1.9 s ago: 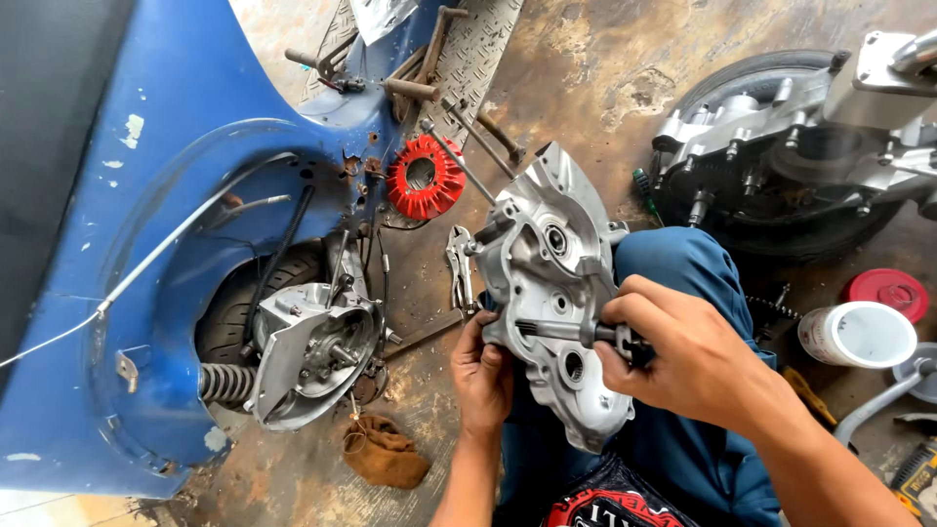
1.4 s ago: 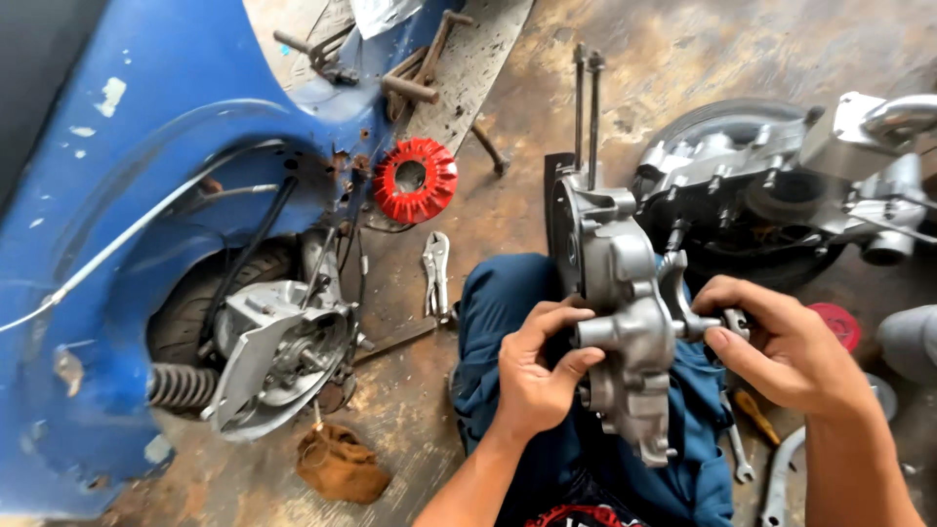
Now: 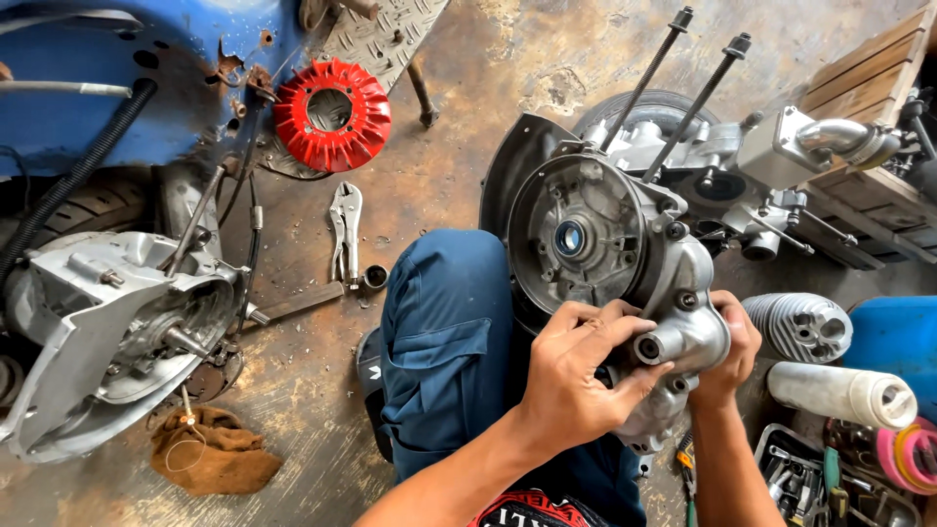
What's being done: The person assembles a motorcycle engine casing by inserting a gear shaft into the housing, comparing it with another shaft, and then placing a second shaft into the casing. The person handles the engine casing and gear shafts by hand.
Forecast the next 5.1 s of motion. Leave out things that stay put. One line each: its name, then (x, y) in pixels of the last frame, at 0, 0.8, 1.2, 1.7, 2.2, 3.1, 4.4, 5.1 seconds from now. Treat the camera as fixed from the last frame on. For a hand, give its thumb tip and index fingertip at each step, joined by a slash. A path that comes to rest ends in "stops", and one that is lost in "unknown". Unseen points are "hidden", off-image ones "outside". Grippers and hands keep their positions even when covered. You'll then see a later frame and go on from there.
silver engine casing half: (644, 285) (649, 287) (647, 289) (648, 289) (652, 299) (657, 294) (611, 304) (549, 277)
steel splined gear shaft: (649, 347) (636, 345) (621, 346) (603, 344) (591, 354) (623, 346) (648, 335) (605, 343)
left hand: (660, 370)/(648, 324) (656, 373)/(647, 326) (652, 375)/(641, 325) (645, 375)/(637, 323) (648, 377)/(631, 327) (671, 378)/(653, 327) (598, 363)/(579, 325) (549, 220)/(454, 154)
right hand: (736, 326)/(694, 305) (733, 326)/(689, 299) (727, 322)/(687, 296) (723, 306)/(675, 297) (732, 320)/(673, 337) (730, 324)/(687, 286) (654, 357)/(644, 298) (599, 370)/(602, 308)

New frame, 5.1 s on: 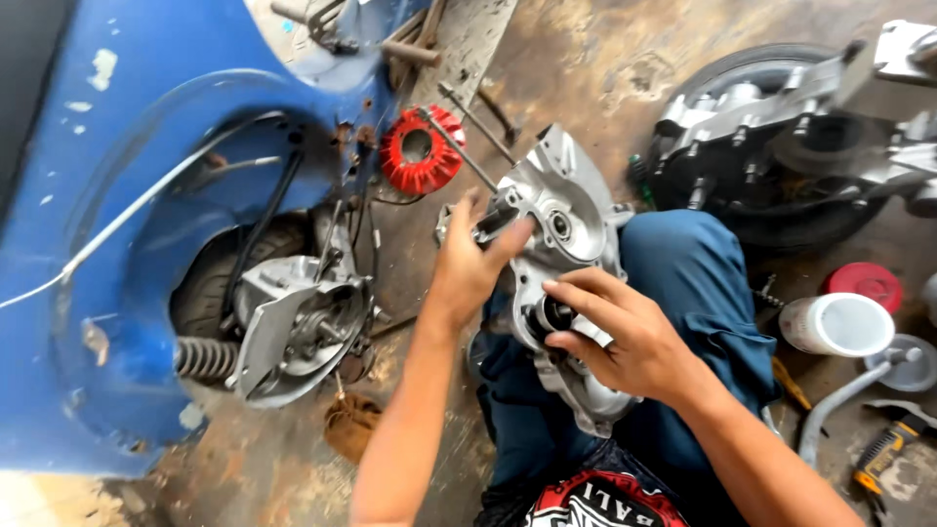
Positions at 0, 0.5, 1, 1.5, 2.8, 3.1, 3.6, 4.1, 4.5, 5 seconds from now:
left hand: (535, 223)/(479, 187) (529, 217)/(505, 188) stops
right hand: (554, 335)/(548, 284) (567, 317)/(553, 280) (572, 318)/(558, 277) (571, 320)/(560, 282) (569, 321)/(568, 286) stops

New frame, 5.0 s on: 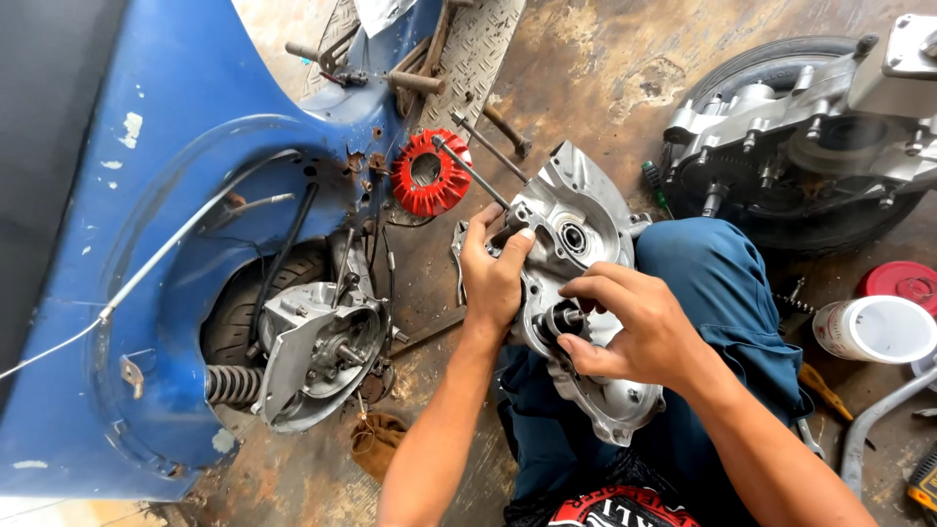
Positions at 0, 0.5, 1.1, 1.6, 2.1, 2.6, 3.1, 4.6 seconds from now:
right hand: (557, 334)/(562, 295) (577, 310)/(575, 314) (580, 311)/(578, 314) (577, 311)/(576, 316) (578, 311)/(576, 316) (577, 310)/(575, 313) (577, 312)/(575, 312) (548, 315)/(553, 308)

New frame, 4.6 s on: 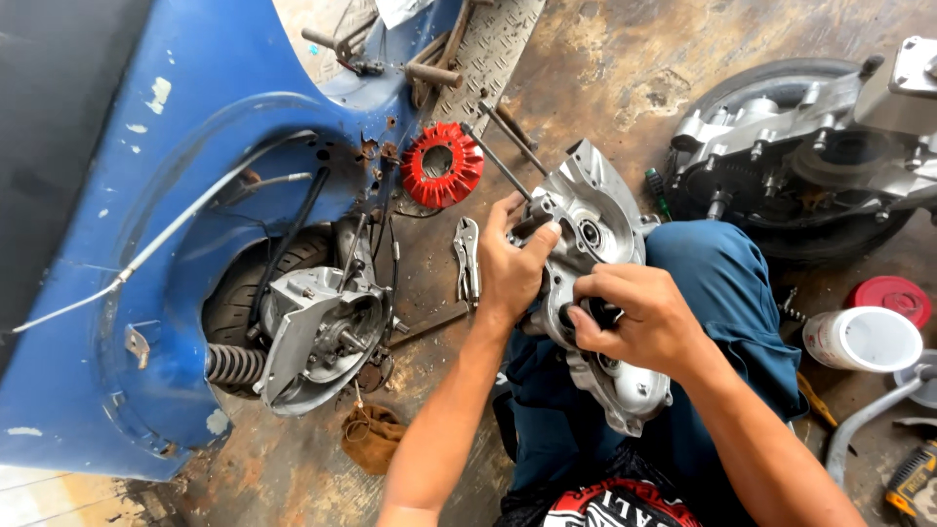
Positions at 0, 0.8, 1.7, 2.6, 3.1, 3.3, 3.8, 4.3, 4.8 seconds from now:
silver engine casing half: (589, 275) (587, 277) (596, 286) (604, 287) (596, 286) (592, 284) (587, 285) (589, 279) (590, 272)
steel splined gear shaft: (594, 312) (605, 311) (815, 339) hidden hidden (817, 335) stops
steel splined gear shaft: (789, 312) (789, 312) (789, 312) (789, 312) (812, 315) (866, 310) (781, 324) (631, 294) (606, 294)
left hand: (554, 228)/(526, 195) (561, 229)/(529, 194) (563, 233)/(526, 193) (578, 232)/(541, 189) (564, 226)/(528, 189) (551, 231)/(530, 197) (545, 230)/(518, 195) (546, 226)/(522, 190) (554, 225)/(528, 194)
right hand: (567, 306)/(570, 299) (591, 299)/(596, 302) (801, 338)/(822, 338) (766, 325)/(781, 317) (817, 314)/(836, 305) (886, 318)/(887, 294) (781, 290)/(750, 262) (643, 260)/(626, 249) (602, 269)/(590, 256)

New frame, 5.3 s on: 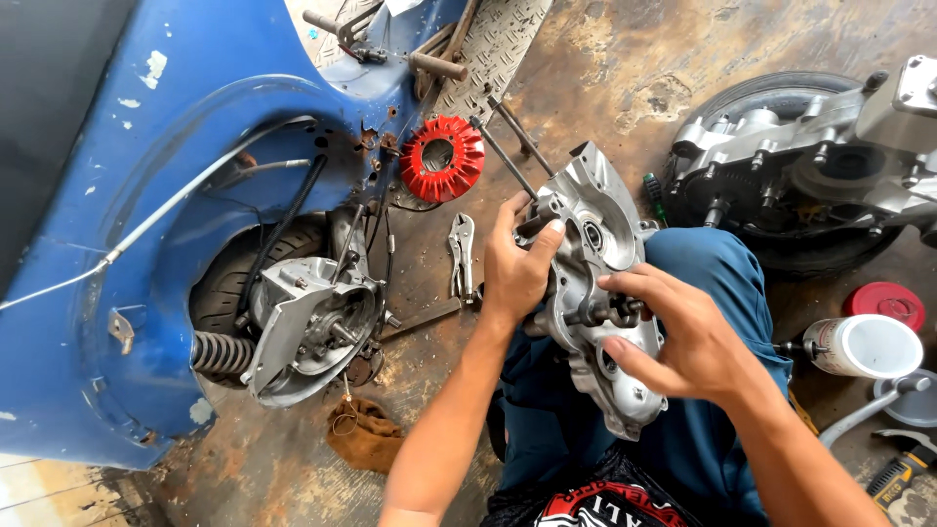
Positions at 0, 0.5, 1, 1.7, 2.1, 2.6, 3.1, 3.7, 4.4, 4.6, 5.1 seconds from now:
steel splined gear shaft: (609, 309) (588, 315) (595, 317) (601, 315) (607, 315) stops
right hand: (608, 335)/(598, 282) (591, 310)/(601, 300) (594, 319)/(600, 297) (590, 324)/(598, 296) (600, 325)/(588, 293) (602, 333)/(592, 300) (603, 330)/(592, 303) (604, 336)/(596, 280) (599, 326)/(599, 297) stops

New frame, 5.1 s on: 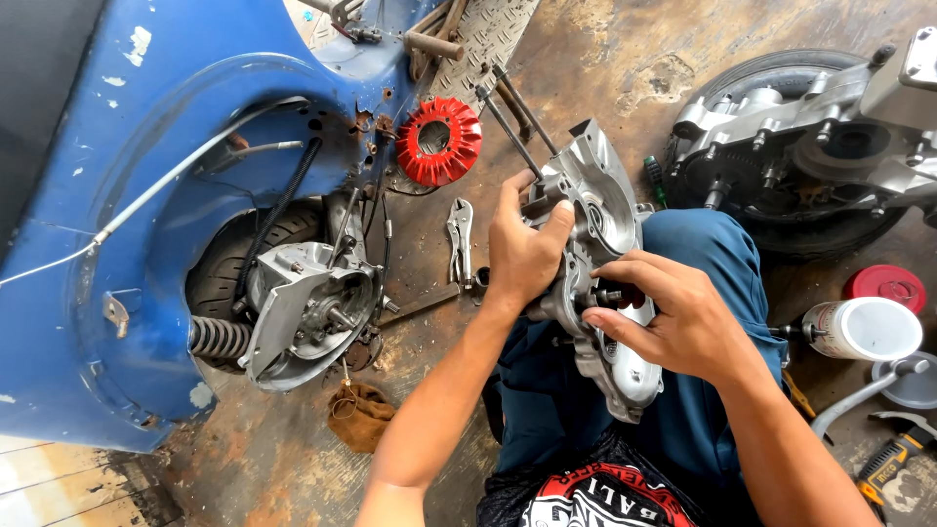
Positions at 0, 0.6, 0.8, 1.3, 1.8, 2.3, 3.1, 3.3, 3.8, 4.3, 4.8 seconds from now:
steel splined gear shaft: (606, 297) (606, 292) (605, 294) (602, 291) (611, 286) (620, 281) (614, 280) (612, 278) (610, 278) stops
left hand: (568, 204)/(536, 172) (570, 206)/(539, 170) (564, 207)/(537, 173) (562, 208)/(536, 175) (557, 208)/(535, 172) (553, 208)/(539, 175) (551, 207)/(539, 176) (557, 205)/(546, 175) (557, 203)/(546, 174) (553, 201)/(541, 174) (550, 200)/(537, 173)
right hand: (595, 309)/(595, 280) (595, 307)/(598, 278) (604, 305)/(609, 276) (612, 290)/(607, 296) (615, 280)/(613, 290) (620, 279)/(625, 285) (610, 280)/(622, 291) (612, 273)/(621, 286) (610, 277)/(624, 287) (602, 280)/(613, 286) (591, 279)/(594, 270)

